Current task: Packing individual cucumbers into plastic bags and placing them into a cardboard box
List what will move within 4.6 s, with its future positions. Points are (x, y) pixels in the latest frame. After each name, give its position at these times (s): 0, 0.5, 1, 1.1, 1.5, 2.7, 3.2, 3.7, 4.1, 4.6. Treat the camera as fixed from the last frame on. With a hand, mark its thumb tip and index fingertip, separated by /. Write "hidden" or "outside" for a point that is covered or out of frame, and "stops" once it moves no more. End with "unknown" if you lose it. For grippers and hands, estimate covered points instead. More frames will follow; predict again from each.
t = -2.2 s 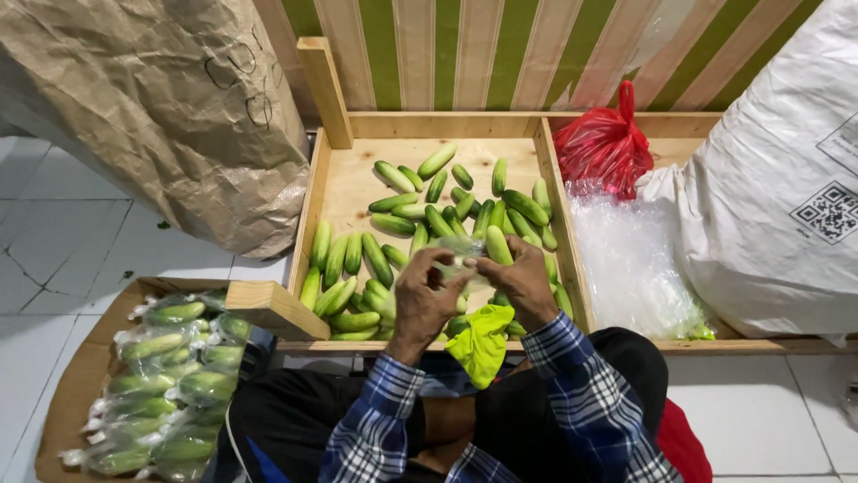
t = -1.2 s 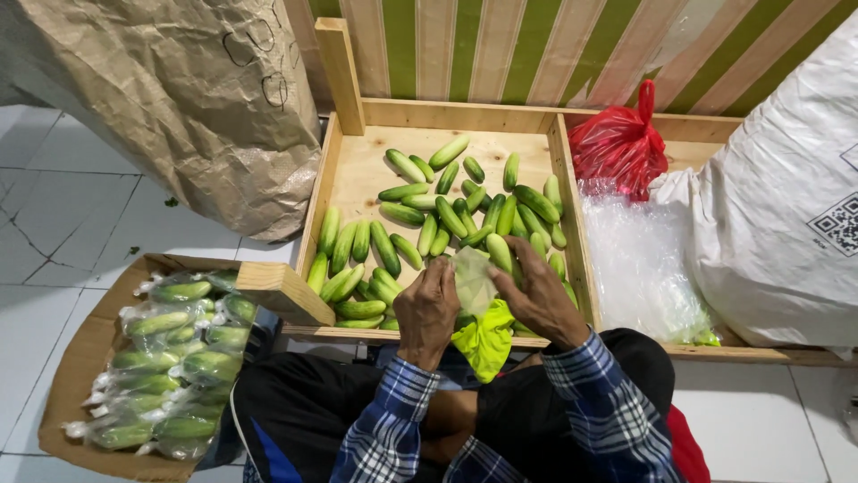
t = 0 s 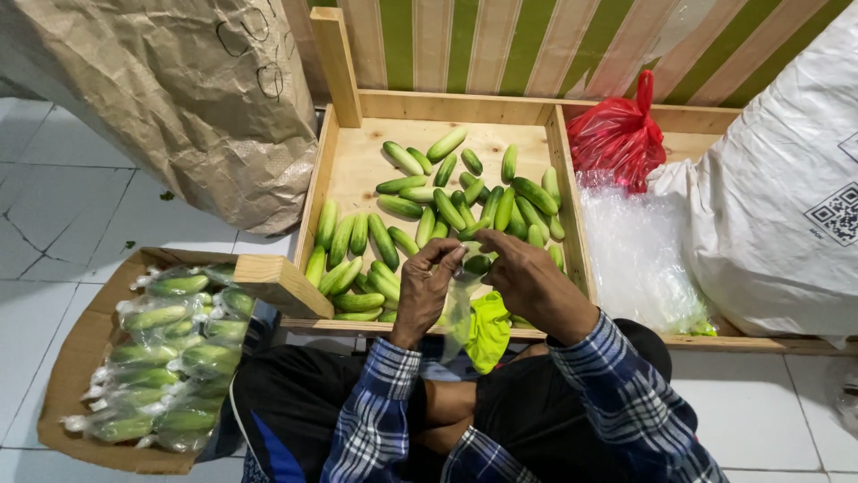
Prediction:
light green cucumber: (460, 317) (456, 314) (469, 298) (468, 292) (467, 296) (474, 315) (463, 311) (466, 306) (464, 307) (465, 298)
small clear plastic bag: (461, 302) (463, 303) (470, 290) (470, 285) (470, 288) (477, 306) (466, 303) (470, 299) (467, 298) (467, 290)
left hand: (463, 250)/(468, 252) (475, 260)/(481, 258) (455, 276)/(468, 257) (451, 274)/(465, 250) (446, 266)/(478, 256) (462, 295)/(462, 288) (451, 292)/(446, 287) (454, 296)/(439, 300) (452, 290)/(442, 262) (445, 280)/(444, 273)
right hand: (490, 277)/(474, 237) (475, 277)/(471, 249) (500, 269)/(497, 251) (495, 275)/(494, 252) (505, 279)/(486, 278) (520, 307)/(509, 298) (519, 288)/(495, 288) (513, 289)/(504, 294) (502, 287)/(497, 248) (501, 273)/(495, 262)

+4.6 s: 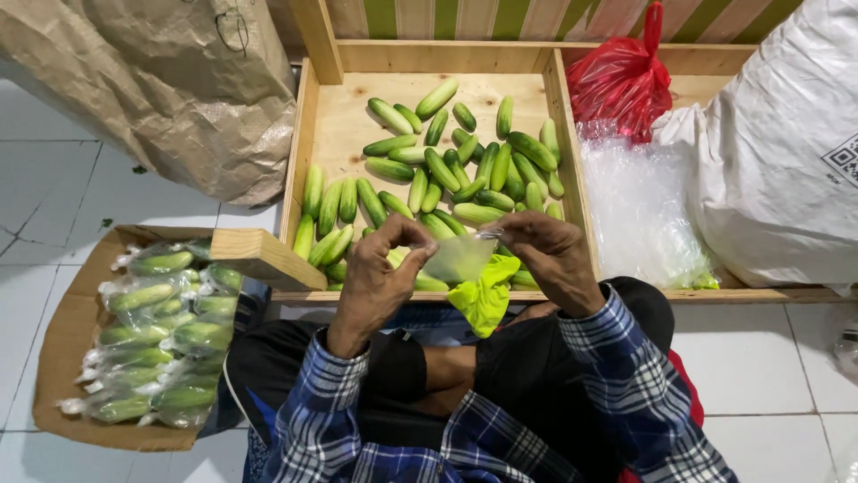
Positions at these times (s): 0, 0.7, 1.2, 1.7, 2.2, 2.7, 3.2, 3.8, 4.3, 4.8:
light green cucumber: (459, 266) (459, 282) (465, 270) (472, 269) (456, 272) (464, 277) (476, 273) (479, 268) (481, 268) (490, 278)
small clear plastic bag: (461, 258) (463, 273) (467, 263) (472, 260) (459, 265) (464, 265) (475, 254) (481, 257) (483, 257) (490, 266)
left hand: (437, 248)/(435, 240) (471, 250)/(468, 247) (468, 250)/(468, 241) (466, 230)/(466, 235) (472, 241)/(474, 240) (469, 252)/(459, 217) (480, 225)/(474, 222) (487, 230)/(479, 224) (480, 240)/(479, 227) (488, 241)/(489, 227)
right hand: (497, 238)/(490, 226) (489, 232)/(479, 232) (480, 236)/(481, 227) (478, 238)/(481, 228) (475, 246)/(478, 216) (484, 233)/(489, 225) (493, 229)/(492, 234) (494, 229)/(505, 199) (500, 230)/(506, 221) (507, 232)/(510, 225)

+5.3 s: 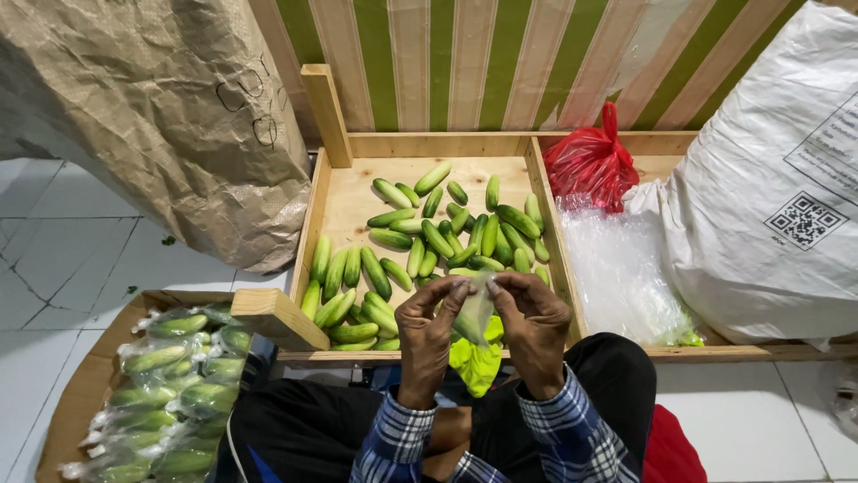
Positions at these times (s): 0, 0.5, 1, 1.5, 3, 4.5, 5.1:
light green cucumber: (472, 319) (471, 322) (464, 341) (465, 327) (475, 356) (449, 333) (449, 335)
small clear plastic bag: (473, 310) (471, 311) (465, 331) (468, 317) (472, 343) (452, 317) (450, 327)
left hand: (468, 286)/(470, 281) (468, 287)/(467, 279) (475, 289)/(473, 281) (489, 296)/(476, 288) (465, 299)/(468, 323) (447, 291)/(459, 289) (451, 294)/(462, 296)
right hand: (491, 285)/(495, 278) (483, 288)/(475, 283) (480, 287)/(483, 275) (479, 291)/(477, 278) (474, 258)/(463, 260) (493, 239)/(486, 200) (487, 292)/(456, 279)

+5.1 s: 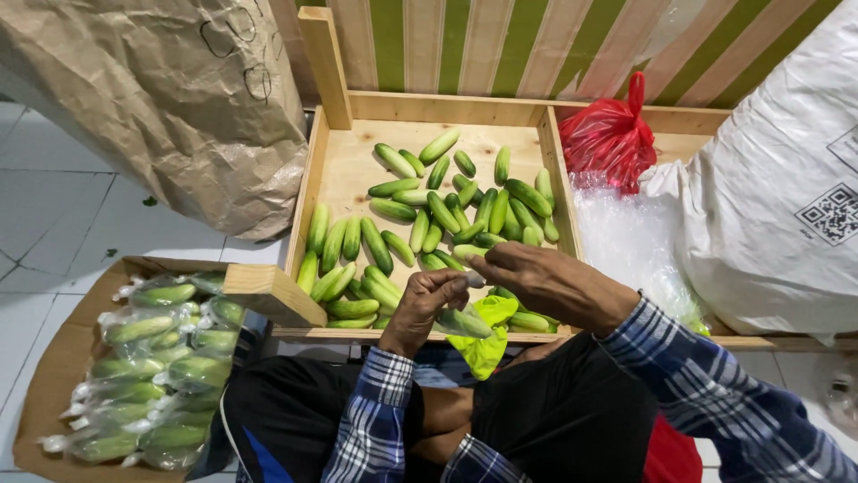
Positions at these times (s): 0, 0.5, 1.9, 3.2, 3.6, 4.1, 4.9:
light green cucumber: (463, 323) (452, 322) hidden hidden (452, 277) (452, 297) hidden
small clear plastic bag: (464, 315) (454, 314) (436, 293) (447, 257) (446, 268) (447, 292) (431, 300)
left hand: (466, 280)/(477, 282) (466, 282)/(475, 287) (435, 279)/(439, 282) (431, 258)/(438, 252) (431, 259)/(430, 253) (440, 281)/(435, 280) (421, 295)/(417, 293)
right hand: (507, 280)/(474, 264) (515, 276)/(493, 274) (443, 317)/(433, 308) (453, 262)/(441, 263) (460, 258)/(455, 248) (453, 271)/(456, 267) (437, 299)/(430, 280)

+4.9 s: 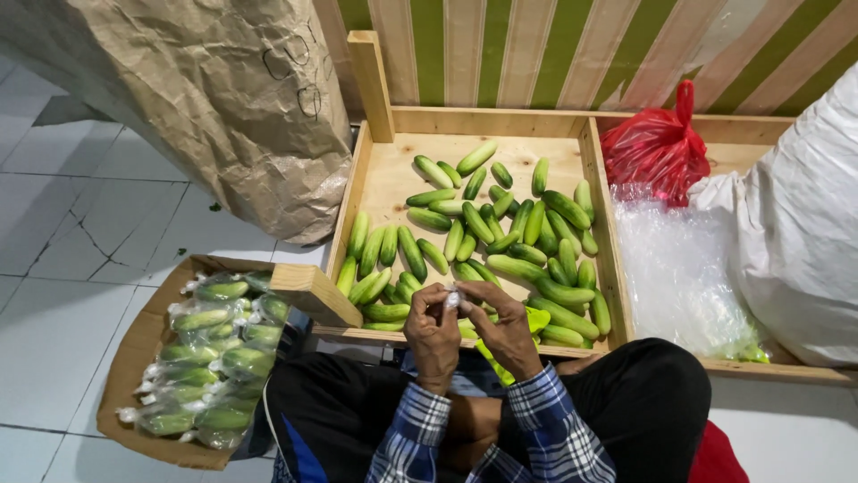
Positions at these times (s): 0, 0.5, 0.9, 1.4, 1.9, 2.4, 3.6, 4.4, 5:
small clear plastic bag: (454, 303) (450, 303) (450, 303) (453, 302) (459, 300) (459, 288) (449, 290) (447, 291) (440, 282)
left hand: (447, 298)/(443, 296) (447, 300)/(450, 293) (443, 303)/(445, 294) (442, 300)/(443, 293) (453, 297)/(455, 291) (455, 284)/(454, 281) (428, 272)/(436, 274) (426, 272)/(433, 278) (402, 264)/(413, 265)
right hand: (460, 302)/(453, 283) (450, 306)/(447, 286) (456, 305)/(453, 293) (457, 301)/(454, 295) (461, 301)/(455, 298) (454, 290)/(450, 282) (451, 287)/(461, 265) (449, 287)/(457, 266) (453, 282)/(468, 251)

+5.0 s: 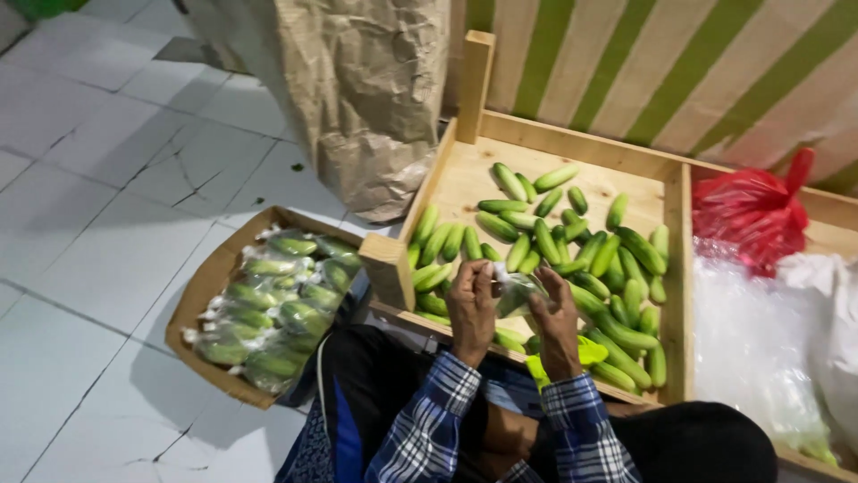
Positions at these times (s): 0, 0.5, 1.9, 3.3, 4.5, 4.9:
light green cucumber: (517, 294) (495, 286) (327, 305) (324, 283) hidden hidden
small clear plastic bag: (513, 291) (490, 283) (325, 302) (324, 283) hidden hidden
left hand: (483, 265)/(492, 268) (469, 282)/(449, 255) (305, 281)/(292, 290) (331, 288)/(317, 284) (372, 304)/(370, 306) (507, 304)/(505, 302)
right hand: (527, 294)/(543, 268) (499, 287)/(500, 271) (338, 283)/(330, 275) (335, 290)/(329, 273) (397, 332)/(397, 326) (507, 318)/(504, 307)

